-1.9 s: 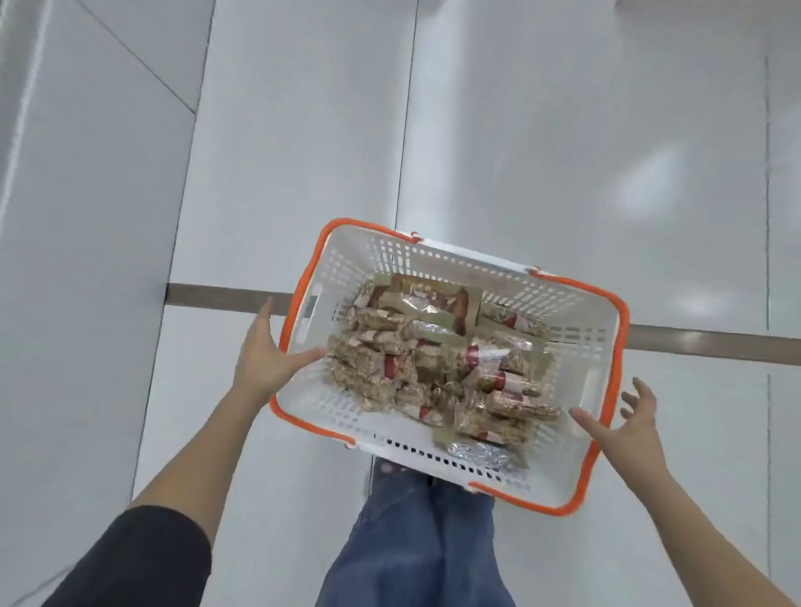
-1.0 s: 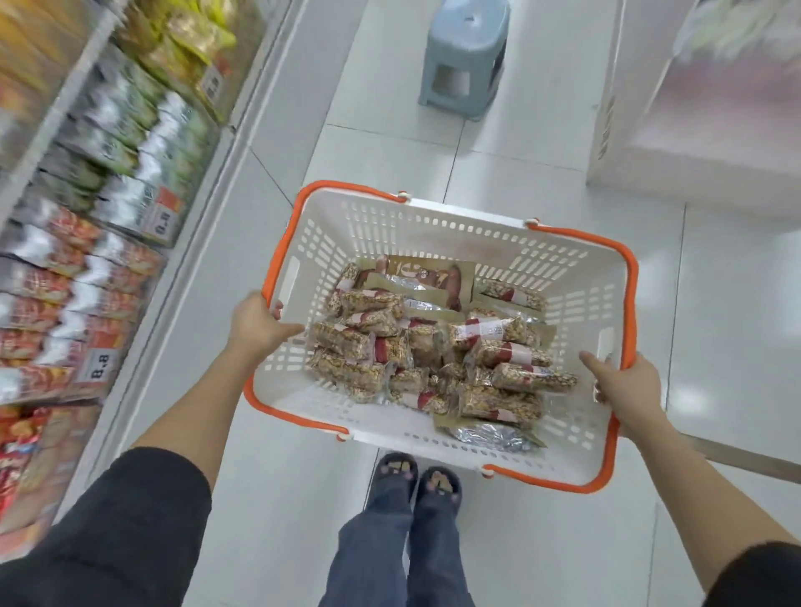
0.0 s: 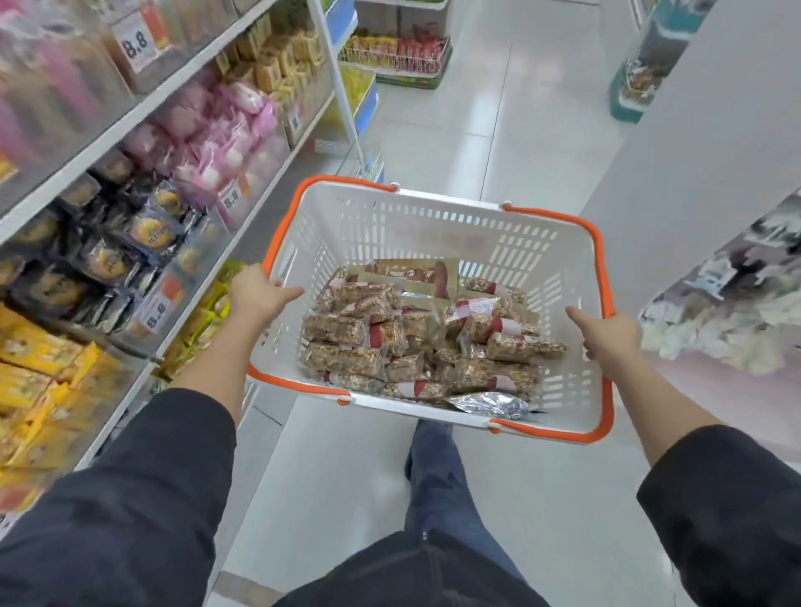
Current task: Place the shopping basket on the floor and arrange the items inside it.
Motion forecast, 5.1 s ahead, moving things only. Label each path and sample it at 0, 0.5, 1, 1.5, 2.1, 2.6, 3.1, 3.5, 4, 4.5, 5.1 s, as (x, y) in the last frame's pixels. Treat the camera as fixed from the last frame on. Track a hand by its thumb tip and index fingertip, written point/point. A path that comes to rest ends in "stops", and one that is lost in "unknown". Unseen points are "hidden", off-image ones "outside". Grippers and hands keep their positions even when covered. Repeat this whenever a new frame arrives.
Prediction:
white shopping basket with orange handles: (434, 313) (454, 177) (441, 115) (400, 94) (397, 141) (390, 202) (384, 257) (384, 267) stops
left hand: (303, 288)/(271, 299) (350, 171)/(324, 175) (355, 128)/(337, 124) (327, 119)/(325, 128) (361, 186)/(371, 183) (369, 255)/(375, 259) (362, 309)/(373, 314) (355, 316)/(363, 322) (362, 317)/(357, 323) (351, 320)/(350, 330) (392, 308)/(357, 298)
right hand: (568, 306)/(594, 324) (555, 158)/(570, 170) (518, 87)/(532, 92) (452, 49)/(464, 53) (415, 103)/(428, 107) (395, 161)/(406, 156) (385, 216)/(395, 215) (387, 226)/(394, 226) (386, 239)/(381, 222) (383, 234)/(380, 222) (402, 275)/(370, 269)

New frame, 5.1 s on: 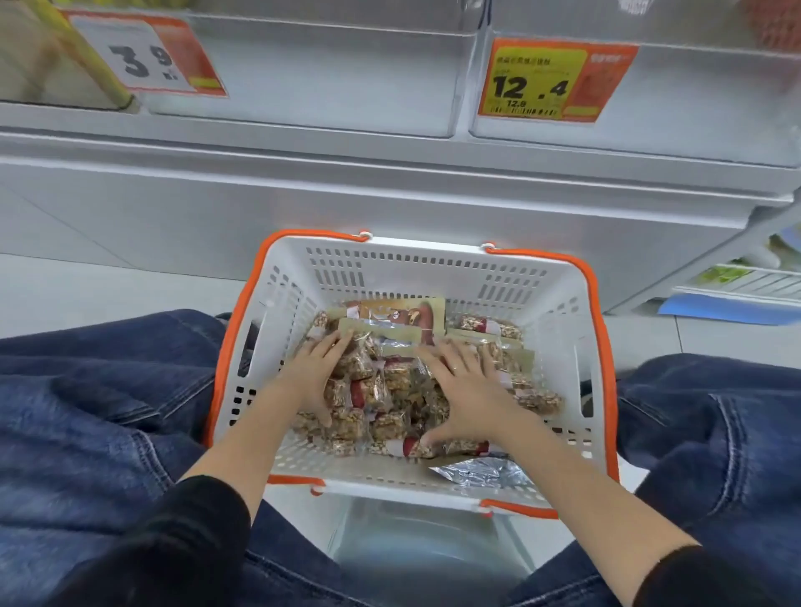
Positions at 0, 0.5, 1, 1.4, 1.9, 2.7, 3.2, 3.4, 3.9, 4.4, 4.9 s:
bunch of wrapped nut bars: (350, 382) (335, 384) (326, 388) (391, 377) (507, 413) (525, 418) (525, 418) (525, 418) hidden hidden hidden
bunch of wrapped nut bars: hidden hidden hidden (374, 434) (374, 434) (355, 422) (350, 426) (351, 422) (392, 329) (515, 367) (529, 364)
left hand: (333, 425)/(347, 328) (328, 425)/(329, 342) (323, 428)/(329, 361) (387, 411)/(385, 353) (497, 450)/(496, 347) (350, 465)/(346, 386) (329, 458)/(347, 399) (333, 455)/(351, 394) (380, 367)/(373, 301) (518, 371)/(516, 341) (454, 316)/(470, 313)
right hand: (416, 440)/(415, 341) (332, 426)/(343, 337) (335, 424)/(337, 355) (401, 407)/(386, 344) (530, 463)/(528, 357) (362, 465)/(367, 389) (336, 461)/(360, 400) (335, 453)/(365, 397) (384, 368)/(400, 293) (532, 433)/(514, 330) (508, 335)/(504, 293)

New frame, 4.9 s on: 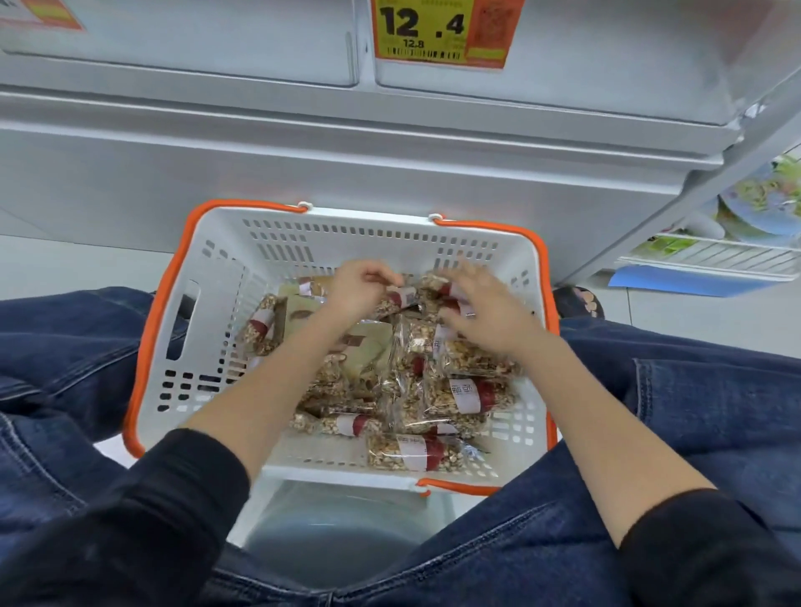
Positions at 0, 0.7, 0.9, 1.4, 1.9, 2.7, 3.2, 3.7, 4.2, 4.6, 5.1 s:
bunch of wrapped nut bars: (463, 338) (436, 340) (436, 340) (436, 340) (436, 340) hidden hidden hidden hidden hidden hidden
bunch of wrapped nut bars: hidden (284, 371) (294, 384) (295, 389) (282, 378) (401, 264) (483, 303) (464, 314) stops
wrapped nut bar with red label: hidden hidden hidden hidden hidden (269, 404) (278, 402) (286, 401) (279, 405) (276, 405) (242, 399)
wrapped nut bar with red label: hidden hidden hidden hidden hidden (353, 426) (353, 426) (353, 426) (341, 420) (343, 426) (330, 413)
left hand: (387, 288)/(402, 286) (289, 370)/(255, 326) (273, 370)/(270, 349) (312, 365)/(277, 357) (291, 365)/(259, 346) (373, 314)/(350, 256) (469, 346)/(487, 264) (272, 405)/(290, 370) (285, 413)/(292, 381) (277, 428)/(288, 405) (254, 417)/(272, 393)
right hand: (439, 308)/(439, 264) (307, 420)/(305, 351) (322, 432)/(339, 377) (278, 423)/(310, 413) (268, 429)/(308, 387) (440, 295)/(426, 230) (532, 271)/(530, 215) (426, 295)/(424, 253) (345, 428)/(343, 400) (340, 435)/(349, 399) (326, 439)/(329, 383)

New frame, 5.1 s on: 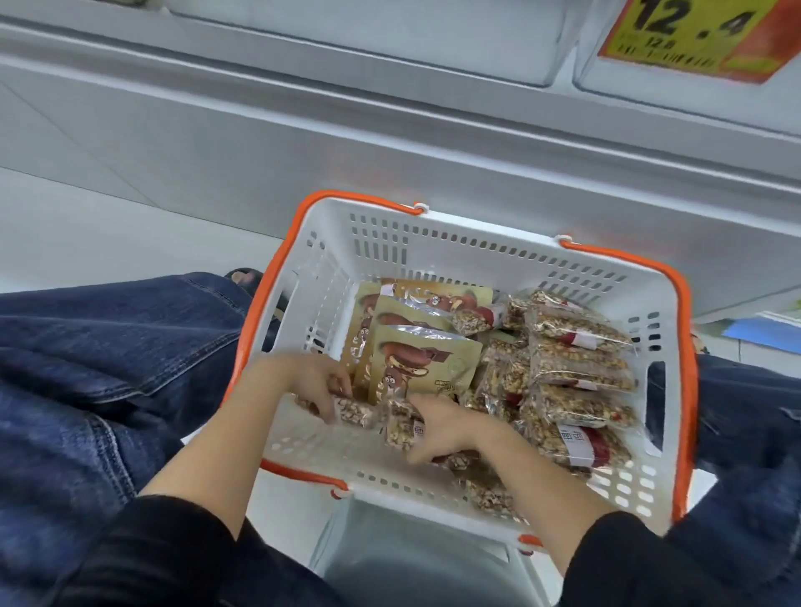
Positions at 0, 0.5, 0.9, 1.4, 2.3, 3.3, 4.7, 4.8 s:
wrapped nut bar with red label: (340, 409) (622, 337) (611, 402) hidden hidden hidden hidden hidden
wrapped nut bar with red label: (408, 429) (666, 277) (627, 287) stops
brown Sablé snack pouch: (419, 370) (419, 370) (419, 370) (418, 378) (415, 381) (336, 403) (355, 401) (355, 401)
brown Sablé snack pouch: (411, 315) (411, 315) (411, 315) (410, 321) (391, 350) (322, 414) (347, 407) (347, 407)
brown Sablé snack pouch: (438, 297) (438, 297) (438, 297) (438, 297) (438, 297) (438, 297) (408, 305) (434, 327)
left hand: (333, 422)/(350, 398) (566, 321)/(561, 286) (571, 399)/(590, 367) (384, 407)/(376, 385) (387, 422)/(383, 387) (294, 421)/(343, 392) (400, 276)/(396, 276) (364, 289)/(355, 283)
right hand: (405, 459)/(406, 395) (618, 305)/(682, 251) (595, 325)/(601, 281) (495, 332)/(477, 312) (456, 346)/(440, 339) (328, 439)/(319, 436) (434, 283)/(443, 284) (467, 308)/(477, 308)

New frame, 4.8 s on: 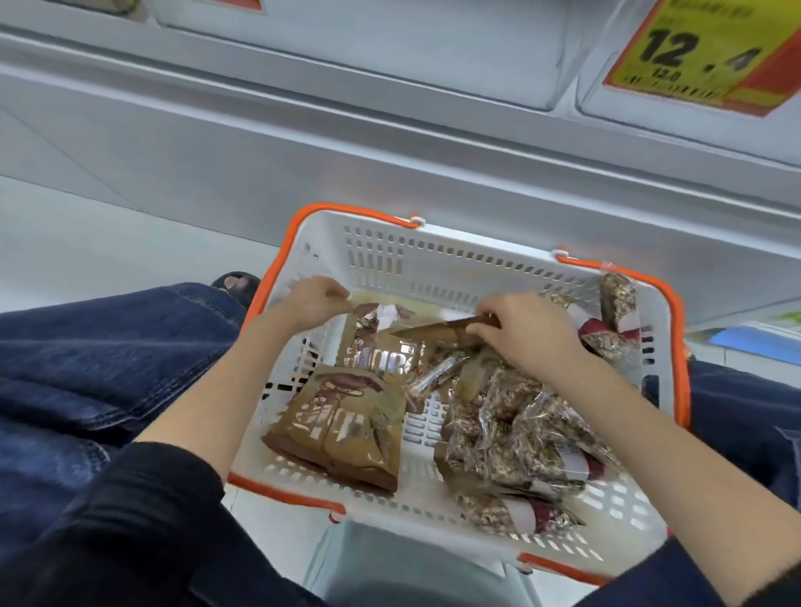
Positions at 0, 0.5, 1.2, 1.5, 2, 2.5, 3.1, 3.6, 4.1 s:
brown Sablé snack pouch: (344, 423) (344, 423) (344, 423) (344, 423) (344, 423) (448, 417) (515, 435) (400, 348) (408, 339)
brown Sablé snack pouch: (432, 344) (441, 373) (453, 297) (391, 311) (407, 286) (412, 267) stops
brown Sablé snack pouch: (376, 335) (393, 330) (357, 348) (375, 343) (381, 315) (399, 319) (387, 340) (369, 372) (364, 367)
left hand: (359, 302)/(350, 294) (360, 350)/(356, 354) (333, 300)/(327, 314) (367, 293)/(364, 302) (409, 321)/(391, 332) (400, 369)/(389, 374) (481, 373)/(498, 324) (359, 329)/(347, 335) (360, 326)/(360, 327)
right hand: (464, 323)/(475, 323) (502, 370)/(499, 379) (481, 308)/(487, 320) (422, 308)/(409, 309) (414, 299)/(423, 262) (485, 390)/(480, 387) (502, 369)/(506, 374) (428, 362)/(434, 360) (439, 304)/(444, 302)

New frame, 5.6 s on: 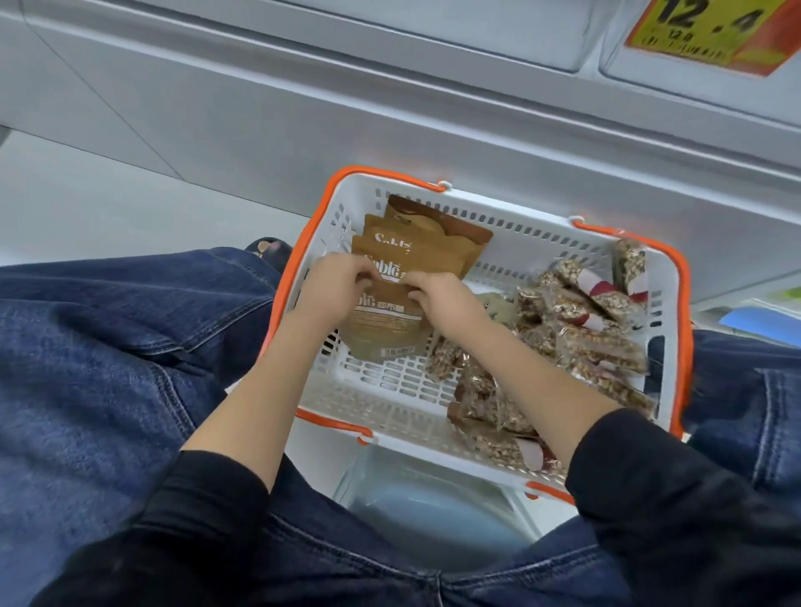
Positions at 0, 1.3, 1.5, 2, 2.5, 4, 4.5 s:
brown Sablé snack pouch: (386, 307) (384, 286) stops
brown Sablé snack pouch: (494, 310) (463, 274) (470, 283) (354, 336) (385, 342) (368, 362) (367, 363)
brown Sablé snack pouch: hidden (497, 315) (496, 322) (493, 338) (488, 330) (429, 320) (388, 343)
left hand: (364, 280)/(378, 277) (409, 328)/(411, 294) (441, 329)/(435, 298) (387, 312)/(382, 299) (363, 301)/(363, 304) (416, 266)/(414, 264) (362, 330)/(373, 312)
right hand: (417, 295)/(400, 284) (476, 268)/(479, 269) (494, 251)/(501, 258) (483, 355)/(479, 334) (502, 299)/(474, 290) (517, 325)/(516, 330) (496, 323)/(489, 296)

